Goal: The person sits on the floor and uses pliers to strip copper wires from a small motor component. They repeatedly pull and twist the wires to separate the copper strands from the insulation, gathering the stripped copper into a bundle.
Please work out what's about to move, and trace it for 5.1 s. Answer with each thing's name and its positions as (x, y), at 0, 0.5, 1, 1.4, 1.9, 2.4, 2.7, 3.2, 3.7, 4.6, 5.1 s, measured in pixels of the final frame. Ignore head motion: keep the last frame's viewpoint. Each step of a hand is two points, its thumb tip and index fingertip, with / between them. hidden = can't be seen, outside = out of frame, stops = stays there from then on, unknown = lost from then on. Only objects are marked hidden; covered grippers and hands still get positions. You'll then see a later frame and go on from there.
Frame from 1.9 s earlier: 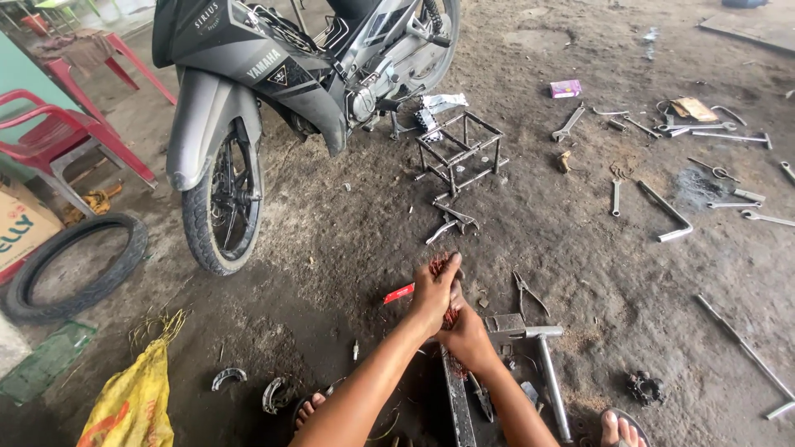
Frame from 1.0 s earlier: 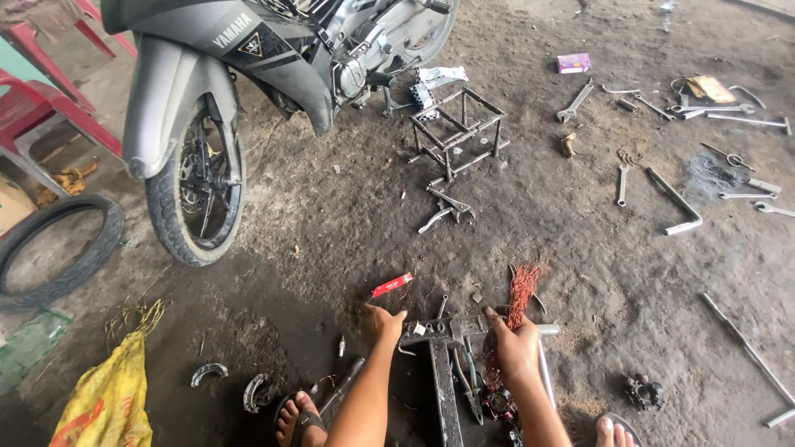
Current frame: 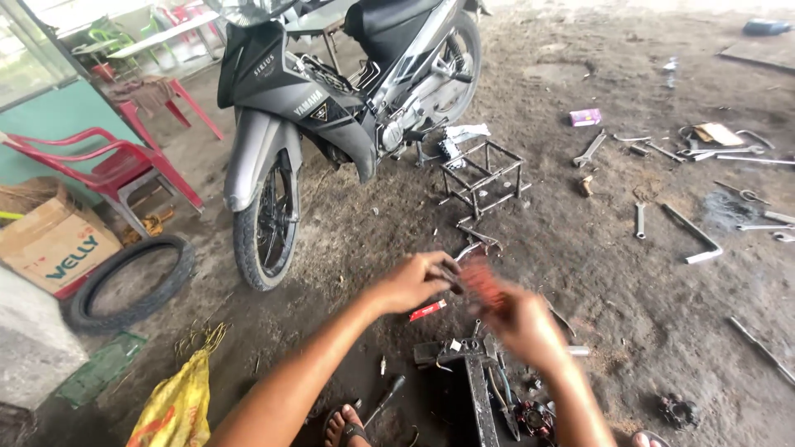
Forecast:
bundle of copper wire: (492, 296) (539, 290) (502, 295) (510, 292) (498, 290) (473, 310) (469, 314) (463, 299) (445, 329) (437, 329) (534, 297)
left hand: (448, 284)/(455, 269) (369, 232)/(343, 199) (433, 244)/(446, 237) (498, 316)/(483, 261) (444, 264)/(451, 275) (465, 279)/(464, 273) (462, 282)/(466, 271) (482, 312)/(441, 262) (446, 269)/(439, 296) (441, 249)/(432, 283) (485, 371)/(491, 287)
right hand: (475, 307)/(478, 287) (509, 290)/(502, 288) (476, 306)/(473, 300) (480, 301)/(474, 287) (473, 297)/(474, 294) (449, 322)/(453, 302) (457, 327)/(455, 308) (453, 321)/(456, 318) (424, 346)/(421, 343) (416, 340)/(417, 343) (504, 294)/(494, 306)

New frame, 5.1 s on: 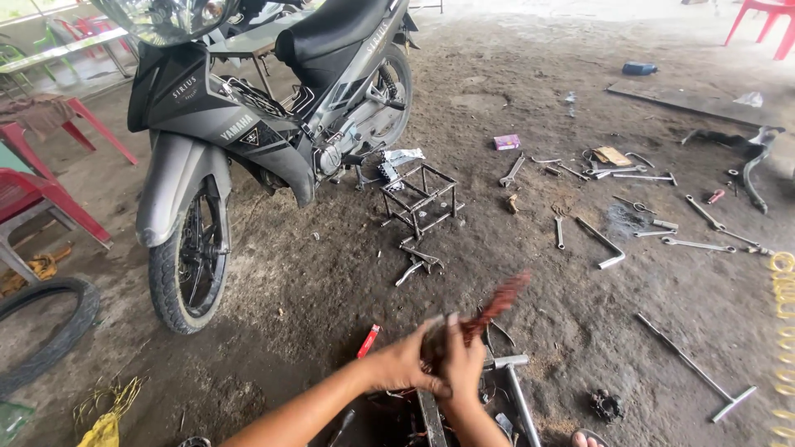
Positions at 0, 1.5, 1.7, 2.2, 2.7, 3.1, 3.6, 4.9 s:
bundle of copper wire: (482, 318) (424, 331) (422, 328) (422, 332) (423, 326) (413, 331) (417, 335) (461, 309)
left hand: (444, 396)/(442, 313) (403, 315)/(397, 317) (412, 307)/(411, 313) (421, 305)/(416, 307) (437, 356)/(418, 288) (435, 313)/(429, 318) (431, 300)/(414, 320) (422, 365)/(406, 367)
right hand: (455, 318)/(447, 331) (405, 373)/(412, 344) (402, 357)/(404, 329) (391, 367)/(394, 345) (405, 348)/(398, 346) (399, 364)/(408, 332) (389, 364)/(393, 373) (438, 322)/(441, 335)

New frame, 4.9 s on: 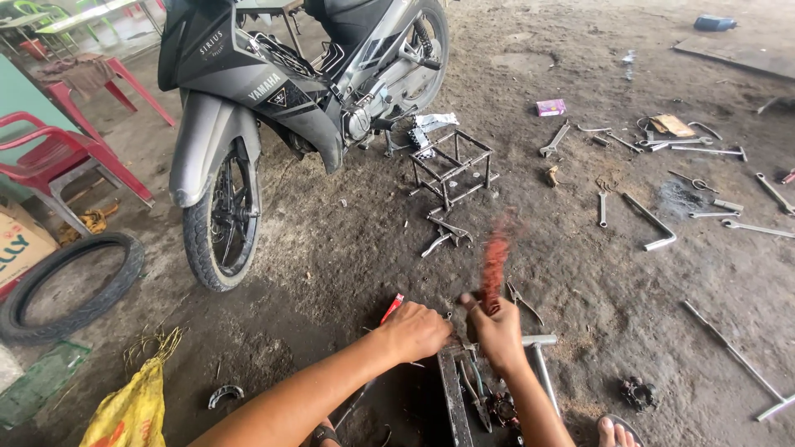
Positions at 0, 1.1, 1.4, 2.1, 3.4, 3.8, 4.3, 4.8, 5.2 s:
bundle of copper wire: (493, 286) (490, 292) (451, 303) (454, 316) (415, 318) (363, 262) (407, 333) (414, 305) (416, 323)
left hand: (448, 339)/(432, 339) (415, 271)/(433, 282) (436, 283)/(448, 287) (420, 276)/(431, 302) (430, 275)/(420, 287) (353, 216)/(350, 241) (449, 322)/(442, 317) (418, 262)/(426, 283) (421, 267)/(410, 294)
right hand: (467, 298)/(469, 311) (461, 307)/(459, 309) (428, 327)/(434, 313) (444, 317)/(425, 301) (403, 358)/(407, 354) (418, 370)/(415, 369) (449, 323)/(447, 313) (411, 347)/(424, 295) (408, 354)/(409, 346)

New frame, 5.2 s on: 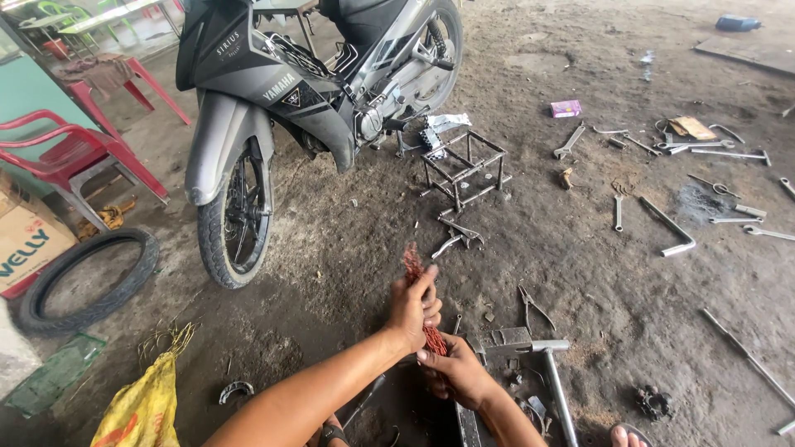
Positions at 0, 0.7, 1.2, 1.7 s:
bundle of copper wire: (427, 325) (438, 334) (449, 330) (434, 337)
left hand: (433, 269)/(422, 296) (453, 354)/(420, 331) (453, 298)/(454, 317) (458, 296)/(460, 321)
right hand: (418, 356)/(419, 348) (436, 362)/(433, 352) (430, 347)/(443, 311) (422, 355)/(419, 353)

